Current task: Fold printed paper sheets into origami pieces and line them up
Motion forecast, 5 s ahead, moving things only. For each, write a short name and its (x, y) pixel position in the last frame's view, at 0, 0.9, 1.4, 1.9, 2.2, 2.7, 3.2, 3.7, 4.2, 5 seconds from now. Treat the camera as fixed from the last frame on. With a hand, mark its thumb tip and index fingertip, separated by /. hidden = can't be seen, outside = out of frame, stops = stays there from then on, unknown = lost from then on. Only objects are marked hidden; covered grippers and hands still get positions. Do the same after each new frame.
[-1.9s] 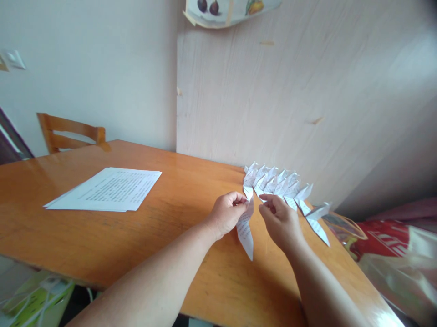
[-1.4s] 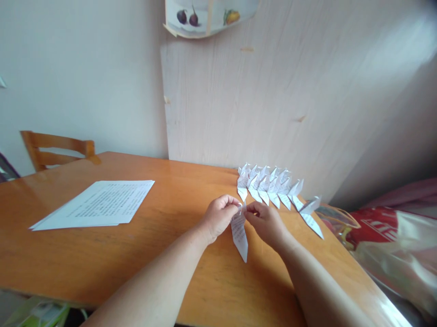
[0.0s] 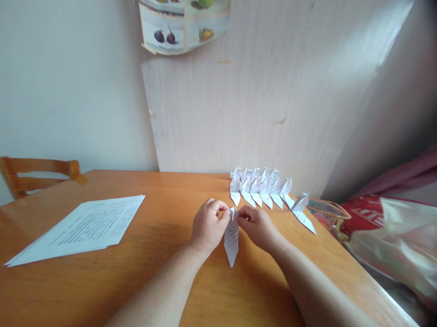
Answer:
white paper crane: (231, 235) (232, 236) (239, 233) (240, 233) (240, 234) (239, 235) (241, 235) stops
left hand: (227, 212)/(228, 213) (227, 212)/(231, 212) (236, 219)/(238, 214) (236, 216)/(237, 213) (236, 217)/(238, 214) (235, 217)/(237, 218) (235, 215)/(237, 219) (234, 215)/(236, 220) (235, 215)/(237, 220) (238, 217)/(238, 220)
right hand: (240, 219)/(239, 223) (242, 220)/(239, 223) (242, 217)/(240, 214) (243, 216)/(241, 214) (240, 218)/(239, 216) stops

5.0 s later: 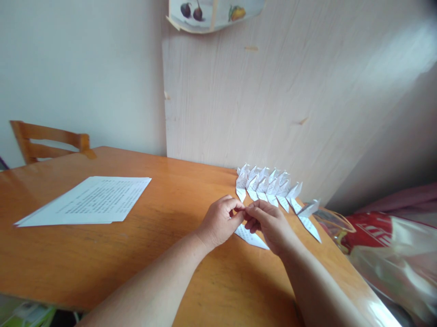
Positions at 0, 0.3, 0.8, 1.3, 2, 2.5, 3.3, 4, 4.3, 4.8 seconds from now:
white paper crane: (247, 234) (247, 234) (248, 233) (240, 233) (238, 234) (234, 234) stops
right hand: (247, 208)/(249, 214) (246, 209)/(248, 215) (255, 203)/(256, 211) (249, 211)/(247, 208) stops

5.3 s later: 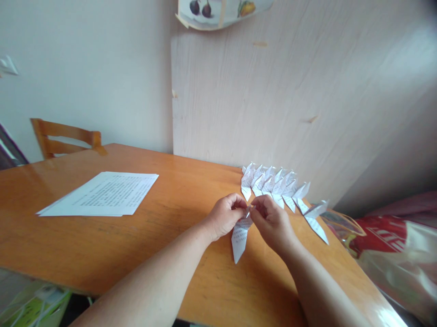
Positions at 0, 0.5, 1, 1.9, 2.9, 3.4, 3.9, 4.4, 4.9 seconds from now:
white paper crane: (240, 233) (238, 235) (239, 230) (241, 229) (247, 219) (287, 215) (300, 210) stops
left hand: (249, 212)/(246, 210) (253, 213)/(246, 210) (244, 209)/(242, 205) (246, 217)/(242, 212) (243, 213)/(243, 211) (285, 210)/(285, 206) (297, 205)/(297, 201) (292, 206)/(294, 202) (294, 204)/(293, 198)
right hand: (252, 210)/(253, 209) (253, 208)/(255, 209) (255, 207)/(254, 205) (254, 213)/(252, 210) (271, 225)/(268, 220) (330, 275)/(325, 272) (324, 279)/(318, 276) (325, 281)/(317, 278) (327, 282)/(319, 279)

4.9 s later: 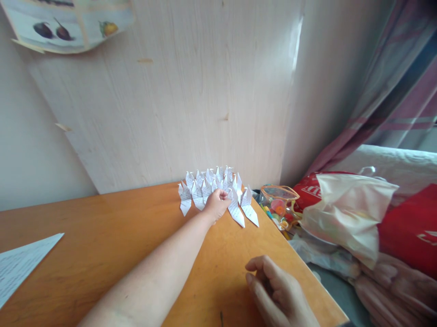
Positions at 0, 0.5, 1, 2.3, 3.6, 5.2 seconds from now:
left hand: (230, 202)/(228, 196) (229, 199)/(228, 189) (229, 198)/(229, 190) (228, 191)/(227, 189) (231, 189)/(230, 191) (231, 205)/(228, 204)

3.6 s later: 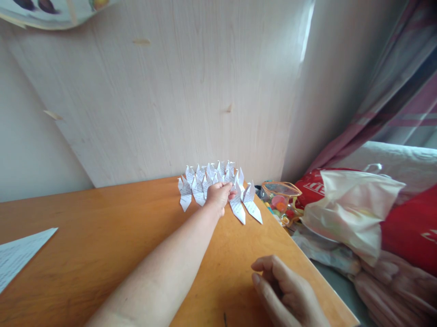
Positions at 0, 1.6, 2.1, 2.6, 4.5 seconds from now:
white paper crane: (236, 204) (237, 204) (237, 203) (237, 204) (206, 202)
left hand: (233, 184)/(233, 186) (232, 200)/(230, 199) (232, 200)/(230, 199) (230, 203)/(227, 197) (122, 265)/(124, 269)

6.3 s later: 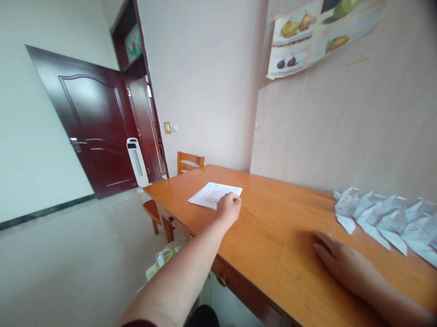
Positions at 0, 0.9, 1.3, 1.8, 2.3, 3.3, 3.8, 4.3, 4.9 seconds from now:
printed paper sheet: (214, 194) (218, 195) (218, 195) (217, 194) (214, 192) (271, 228) (277, 240) (280, 246) (287, 251)
left hand: (239, 201)/(241, 202) (230, 207)/(222, 204) (230, 207)/(222, 204) (227, 205)/(223, 204) (222, 197)/(221, 202) (304, 251)/(292, 252) (280, 211)/(275, 218) (268, 202)/(269, 202) (269, 218)/(275, 218)
right hand: (316, 245)/(312, 236) (317, 246)/(312, 236) (316, 246)/(312, 236) (316, 246)/(312, 236) (317, 246)/(311, 235) (338, 235)/(328, 227) (325, 246)/(314, 234) (323, 263)/(307, 247) (331, 265)/(317, 248)

